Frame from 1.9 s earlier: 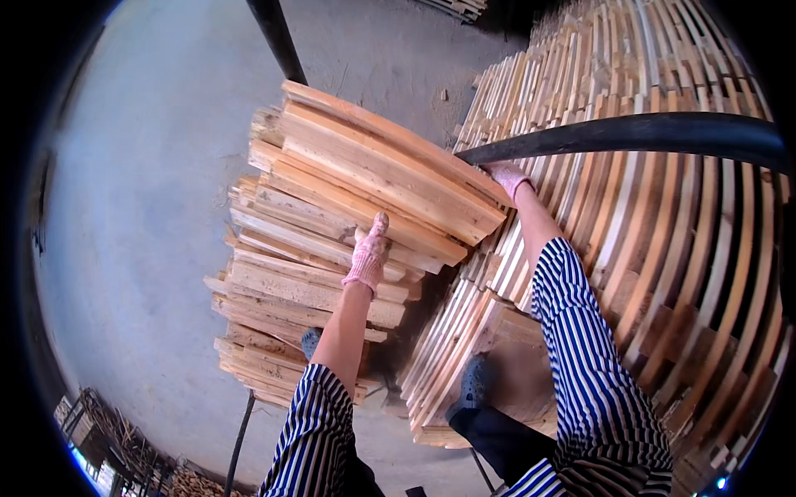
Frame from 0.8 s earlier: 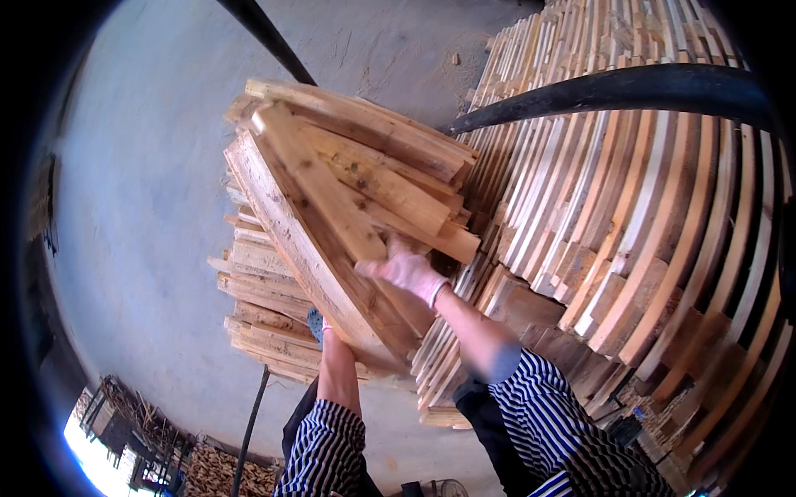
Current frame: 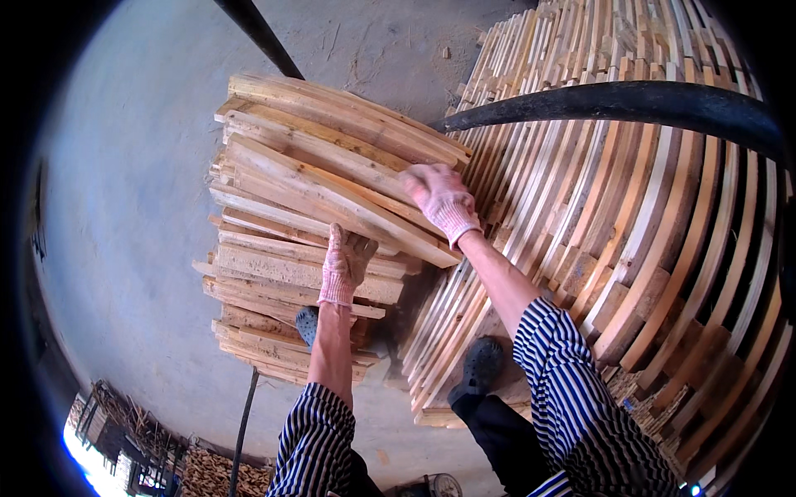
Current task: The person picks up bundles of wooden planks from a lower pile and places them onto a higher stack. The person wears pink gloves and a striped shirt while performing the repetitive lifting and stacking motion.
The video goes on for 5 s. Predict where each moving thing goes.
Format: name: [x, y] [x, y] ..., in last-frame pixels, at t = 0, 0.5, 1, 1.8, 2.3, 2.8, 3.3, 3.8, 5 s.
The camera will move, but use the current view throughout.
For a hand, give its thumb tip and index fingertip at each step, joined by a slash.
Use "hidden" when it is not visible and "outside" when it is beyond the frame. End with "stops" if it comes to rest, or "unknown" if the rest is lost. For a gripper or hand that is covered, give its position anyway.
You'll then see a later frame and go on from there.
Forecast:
bundle of wooden planks: [342, 186] [342, 203] [312, 245] [379, 449] [350, 394] hidden hidden hidden hidden
left hand: [333, 223]/[356, 214] [347, 222]/[358, 225] [283, 281]/[308, 262] [336, 458]/[358, 433] [319, 378]/[335, 357] unknown
right hand: [399, 187]/[422, 163] [417, 195]/[449, 185] [353, 266]/[363, 248] [418, 453]/[392, 426] [353, 395]/[348, 380] unknown

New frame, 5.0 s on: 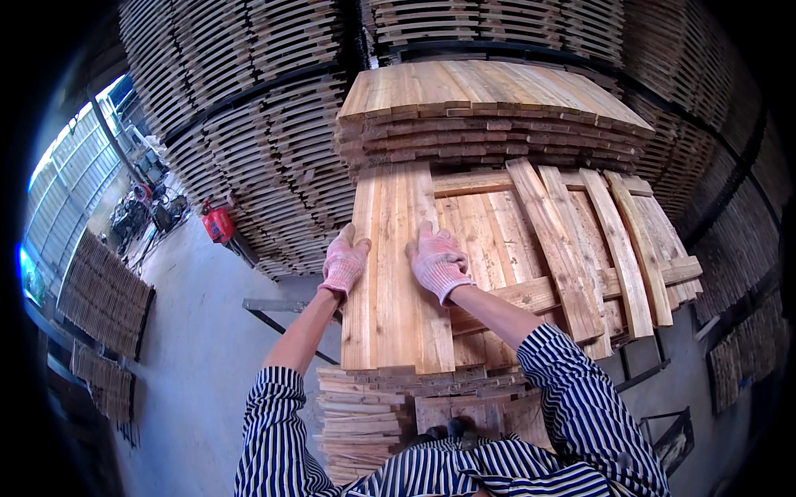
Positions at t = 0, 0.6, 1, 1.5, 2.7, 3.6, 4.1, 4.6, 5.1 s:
bundle of wooden planks: [396, 267] [397, 269] [395, 280] [400, 271] [432, 262] [431, 273] [416, 274] [431, 268] [451, 269]
left hand: [368, 240]/[350, 229] [368, 243]/[350, 228] [366, 244]/[349, 230] [371, 242]/[353, 229] [375, 240]/[358, 235] [380, 243]/[383, 250] [360, 244]/[359, 254] [353, 245]/[353, 255] [367, 239]/[365, 248]
right hand: [413, 246]/[431, 233] [413, 248]/[427, 234] [412, 259]/[428, 243] [416, 248]/[432, 232] [461, 224]/[469, 210] [497, 221]/[508, 206] [582, 233]/[589, 216] [593, 210]/[605, 199] [520, 214]/[530, 206]

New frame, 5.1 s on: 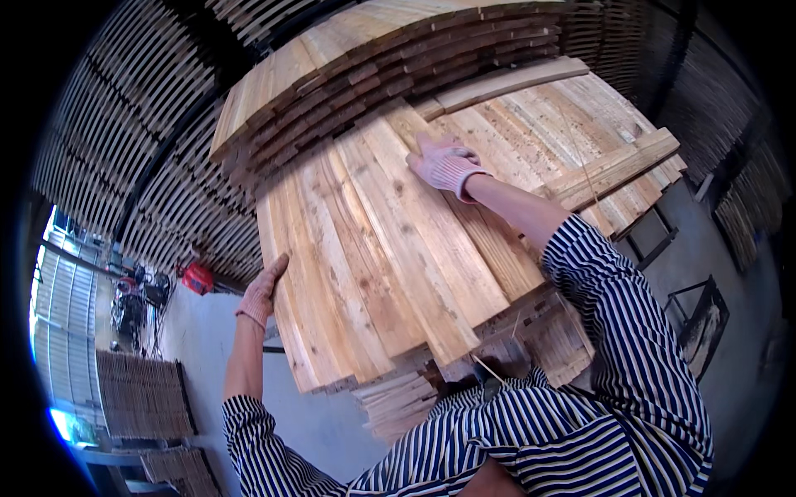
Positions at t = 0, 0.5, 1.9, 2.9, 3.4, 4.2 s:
bundle of wooden planks: [379, 242] [371, 259] [334, 299] stops
bundle of wooden planks: hidden hidden [382, 369] [382, 369] [382, 369] [388, 385]
left hand: [284, 256]/[293, 262] [283, 260]/[289, 260] [476, 474]/[494, 474] [366, 421]/[375, 421] [384, 372]/[388, 375] [391, 388]/[395, 386]
right hand: [417, 158]/[430, 141] [435, 325]/[437, 291] [425, 416]/[421, 409] [394, 395]/[393, 388] [394, 373]/[392, 359] [412, 385]/[411, 373]

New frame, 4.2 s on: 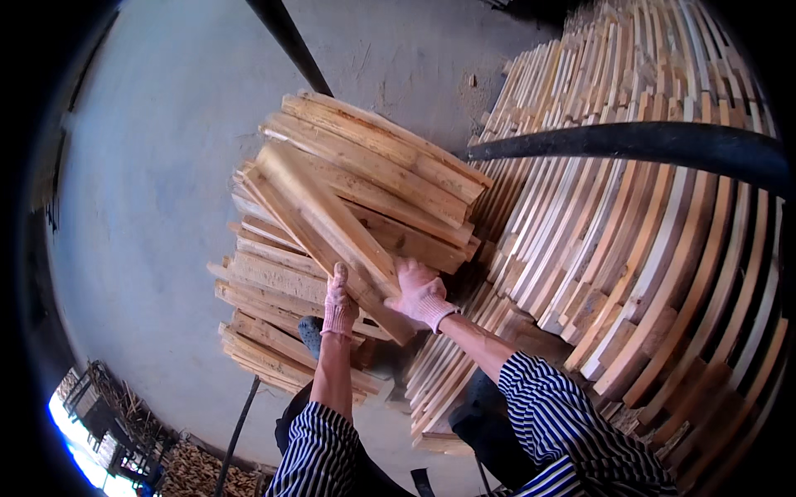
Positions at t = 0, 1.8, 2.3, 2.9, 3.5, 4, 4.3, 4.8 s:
bundle of wooden planks: [333, 242] [351, 280] [367, 364] [230, 405] hidden hidden hidden hidden
left hand: [337, 259]/[341, 252] [314, 302]/[334, 300] [324, 330]/[348, 338] [224, 468]/[238, 424] unknown
right hand: [389, 297]/[406, 265] [391, 298]/[365, 300] [376, 356]/[377, 351] outside/[456, 493] unknown

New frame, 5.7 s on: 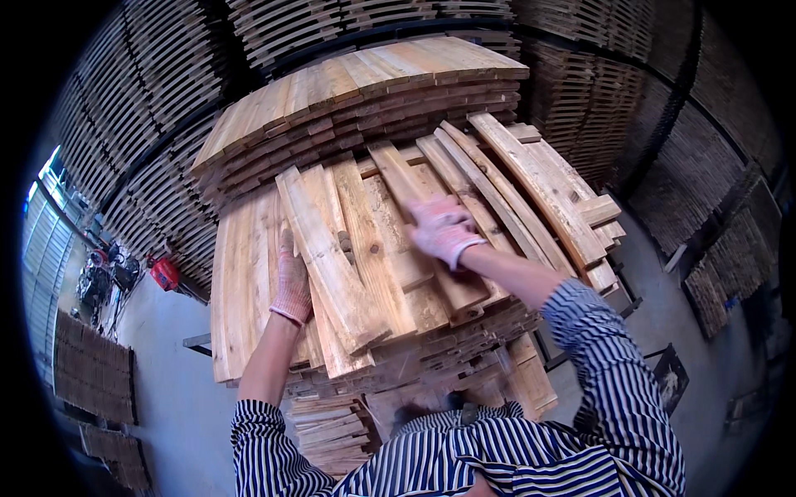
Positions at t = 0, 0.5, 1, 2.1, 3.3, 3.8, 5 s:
bundle of wooden planks: [491, 205] [485, 215] [499, 225] [471, 215] [470, 213] [485, 201] [489, 211]
left hand: [278, 232]/[331, 239] [280, 234]/[329, 243] [288, 231]/[331, 242] [282, 232]/[327, 245] [281, 236]/[325, 248] [284, 231]/[330, 245] [366, 194]/[391, 205]
right hand: [412, 230]/[413, 221] [467, 210]/[480, 164] [512, 171]/[514, 159] [451, 198]/[455, 194] [483, 180]/[489, 175] [543, 218]/[550, 177] [540, 185]/[539, 178]

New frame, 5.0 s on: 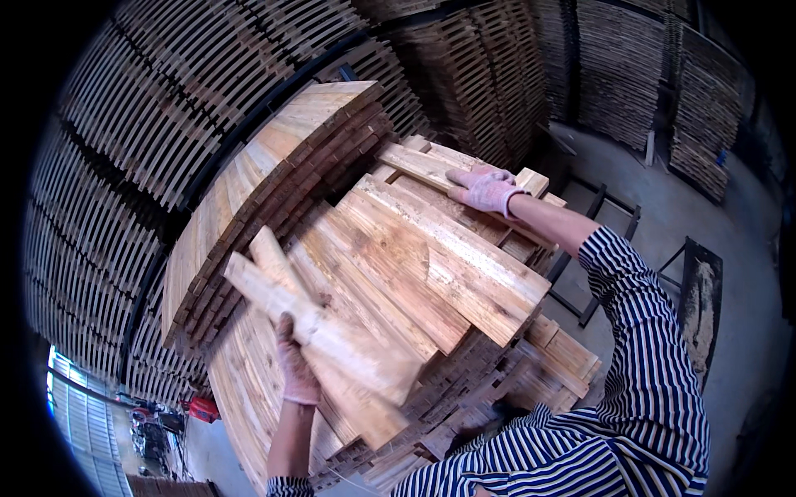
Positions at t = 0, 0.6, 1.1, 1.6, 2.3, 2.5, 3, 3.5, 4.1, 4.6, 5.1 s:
bundle of wooden planks: [267, 379] [267, 379] [267, 379] [267, 379] [267, 379] [267, 379] [267, 379] [300, 381] [311, 387] [288, 385] [288, 385]
bundle of wooden planks: [410, 261] [424, 248] [427, 249] [423, 237] [403, 245] [403, 238] [415, 237] [430, 239] [451, 243] [393, 270] [393, 270]
left hand: [283, 315]/[316, 306] [356, 225]/[385, 222] [362, 212]/[393, 208] [527, 347]/[510, 263] [559, 295]/[537, 236] [553, 284]/[529, 231] [306, 318]/[275, 301] [218, 397]/[234, 398] [219, 393]/[213, 398] [312, 452]/[279, 445] [312, 451]/[280, 452]
right hand: [458, 197]/[457, 185] [427, 215]/[429, 188] [409, 204]/[421, 186] [472, 160]/[471, 150] [467, 156]/[467, 144] [472, 155]/[471, 143] [471, 156]/[479, 141] [472, 145]/[493, 149] [484, 135]/[497, 124] [509, 278]/[517, 233] [459, 317]/[457, 279]

